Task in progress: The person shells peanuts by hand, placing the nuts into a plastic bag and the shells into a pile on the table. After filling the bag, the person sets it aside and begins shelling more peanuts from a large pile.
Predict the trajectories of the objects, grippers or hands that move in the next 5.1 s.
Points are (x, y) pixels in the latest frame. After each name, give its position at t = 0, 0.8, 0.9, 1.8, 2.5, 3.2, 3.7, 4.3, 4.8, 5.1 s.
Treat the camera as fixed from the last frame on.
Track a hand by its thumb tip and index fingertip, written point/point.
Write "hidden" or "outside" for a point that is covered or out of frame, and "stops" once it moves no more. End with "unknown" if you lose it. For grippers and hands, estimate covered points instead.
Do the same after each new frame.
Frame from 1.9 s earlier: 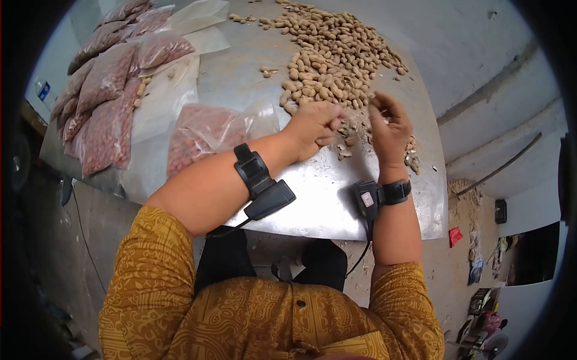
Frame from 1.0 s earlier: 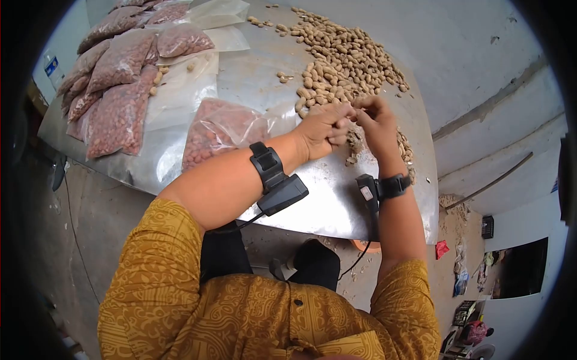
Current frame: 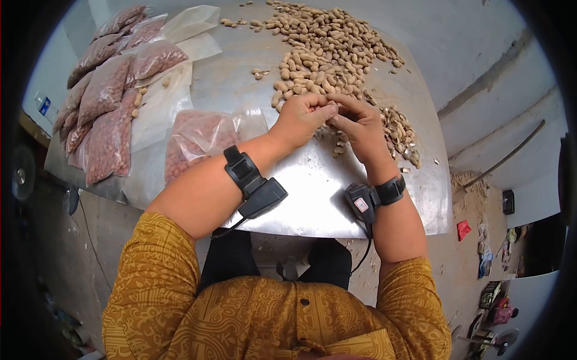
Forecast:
handful of red peanut kernels: (312, 109) hidden hidden hidden hidden hidden hidden hidden (316, 118) (320, 124)
peanut pod: (332, 105) (338, 118) (340, 122) (338, 112) hidden hidden hidden hidden hidden hidden
peanut pod: hidden hidden hidden hidden hidden hidden (342, 122) (343, 105) (341, 109) (332, 118)
left hand: (334, 109)/(334, 114) (337, 119)/(331, 130) (338, 122)/(329, 132) (333, 112)/(325, 122) (323, 91)/(323, 96) (316, 87)/(317, 99) (330, 103)/(331, 105) (335, 102)/(339, 106) (323, 97)/(330, 111) (329, 100)/(335, 114)
right hand: (332, 118)/(330, 100) (337, 126)/(331, 115) (339, 129)/(332, 119) (348, 123)/(341, 118) (337, 146)/(334, 139) (325, 141)/(321, 136) (347, 123)/(346, 118) (347, 108)/(345, 105) (350, 109)/(348, 101) (336, 120)/(338, 110)

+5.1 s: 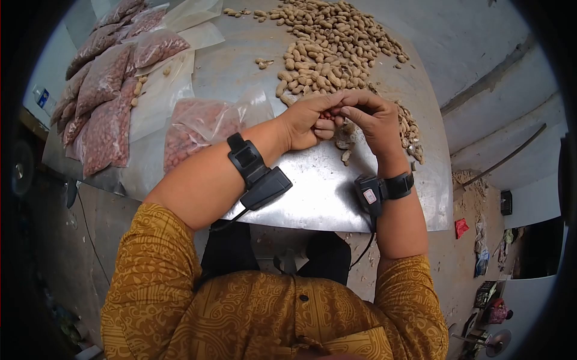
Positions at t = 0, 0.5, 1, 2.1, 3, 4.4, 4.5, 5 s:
handful of red peanut kernels: (326, 115) (300, 90) (302, 86) (302, 90) (305, 91) hidden hidden hidden
left hand: (336, 91)/(342, 105) (302, 66)/(311, 76) (304, 67)/(313, 73) (306, 71)/(311, 76) (311, 73)/(312, 80) (336, 93)/(338, 96) (335, 95)/(333, 99) (335, 100)/(334, 102)
right hand: (343, 111)/(345, 101) (377, 133)/(375, 125) (369, 121)/(371, 118) (382, 105)/(381, 101) (395, 93)/(392, 89) (343, 96)/(339, 89) stops

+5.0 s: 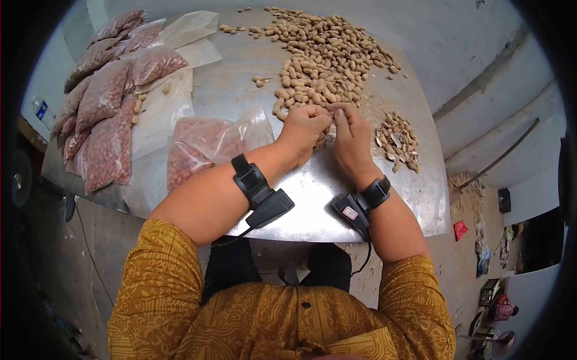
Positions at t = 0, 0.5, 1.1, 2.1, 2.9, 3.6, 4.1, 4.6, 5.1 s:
peanut pod: hidden hidden hidden hidden (337, 107) (339, 113) (340, 116) (342, 119) (337, 107)
left hand: (331, 117)/(331, 119) (330, 114)/(331, 118) (324, 109)/(330, 115) (316, 103)/(326, 108) (337, 108)/(343, 113) (341, 120)/(342, 129) (340, 128)/(339, 137) (340, 118)/(340, 128) (332, 101)/(335, 116)
right hand: (338, 113)/(333, 106) (343, 109)/(334, 103) (355, 104)/(349, 97) (337, 114)/(335, 97) (341, 110)/(338, 107) (341, 110)/(331, 112) (332, 112)/(330, 122) (337, 129)/(330, 110) (334, 113)/(332, 96)

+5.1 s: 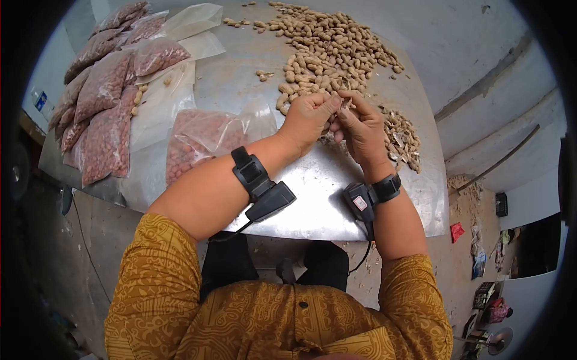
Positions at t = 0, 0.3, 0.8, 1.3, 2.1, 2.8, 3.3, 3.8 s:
handful of red peanut kernels: hidden hidden (318, 119) (319, 122) (309, 112) hidden hidden hidden
left hand: (339, 98)/(341, 112) (331, 97)/(337, 108) (324, 99)/(334, 105) (331, 107)/(336, 114) (313, 93)/(319, 96) (343, 113)/(345, 103) (341, 117)/(345, 111) (337, 117)/(338, 113)
right hand: (340, 110)/(338, 93) (343, 112)/(344, 94) (342, 113)/(344, 95) (350, 112)/(344, 100) (333, 124)/(328, 113) (351, 109)/(350, 101) (349, 111)/(345, 101) (342, 107)/(338, 105)

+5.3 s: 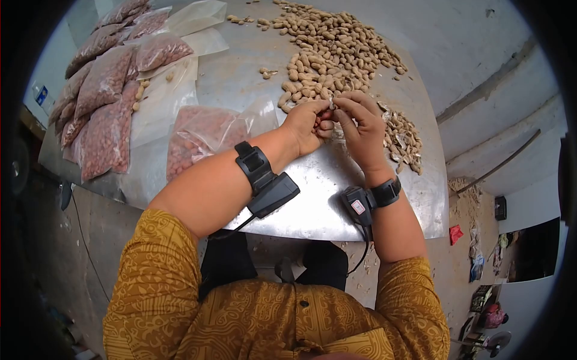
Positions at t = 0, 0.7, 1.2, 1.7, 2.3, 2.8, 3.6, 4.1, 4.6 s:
open clear plastic bag of shelled peanuts: (215, 134) (215, 134) (215, 134) (215, 134) (215, 134) (195, 136) (195, 125) (206, 130) (211, 136)
handful of red peanut kernels: (324, 117) (326, 121) hidden hidden (337, 171) (320, 160) hidden hidden hidden
peanut pod: (333, 103) (382, 107) hidden hidden hidden hidden hidden hidden hidden
left hand: (326, 100)/(329, 107) (333, 105)/(340, 110) (354, 104)/(357, 103) (375, 190)/(373, 178) (287, 161)/(279, 148) (269, 147)/(268, 135) (148, 73)/(154, 59) (198, 79)/(208, 69) (349, 174)/(348, 162)
right hand: (342, 110)/(340, 101) (373, 106)/(373, 99) (363, 118)/(337, 103) (355, 156)/(341, 140) (359, 162)/(343, 144) (343, 139)/(319, 129) (251, 21)/(215, 32) (301, 102)/(299, 94) (299, 130)/(289, 121)

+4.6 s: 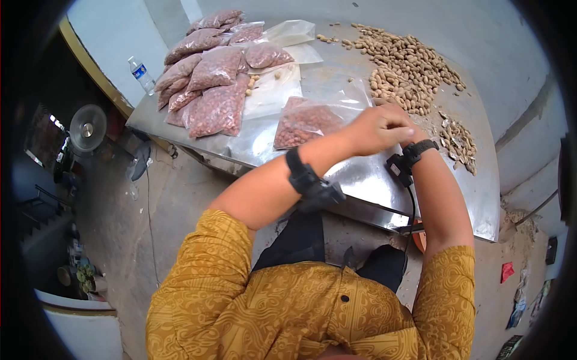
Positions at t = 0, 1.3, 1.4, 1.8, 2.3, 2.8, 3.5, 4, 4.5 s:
peanut pod: hidden (399, 102) (407, 105) (404, 110) (401, 107) (400, 108) (403, 107) (391, 115) (404, 109)
left hand: (410, 132)/(410, 129) (390, 102)/(391, 91) (395, 110)/(396, 96) (403, 114)/(404, 105) (402, 108)/(405, 106) (400, 107)/(403, 109) (398, 103)/(403, 107) (389, 106)/(397, 110) (396, 106)/(401, 108)
right hand: (379, 120)/(372, 114) (405, 107)/(402, 103) (410, 109)/(409, 103) (410, 112)/(406, 107) (404, 115)/(402, 112) (403, 114)/(401, 116) (411, 108)/(406, 108) (401, 117)/(398, 109) (412, 110)/(407, 108)

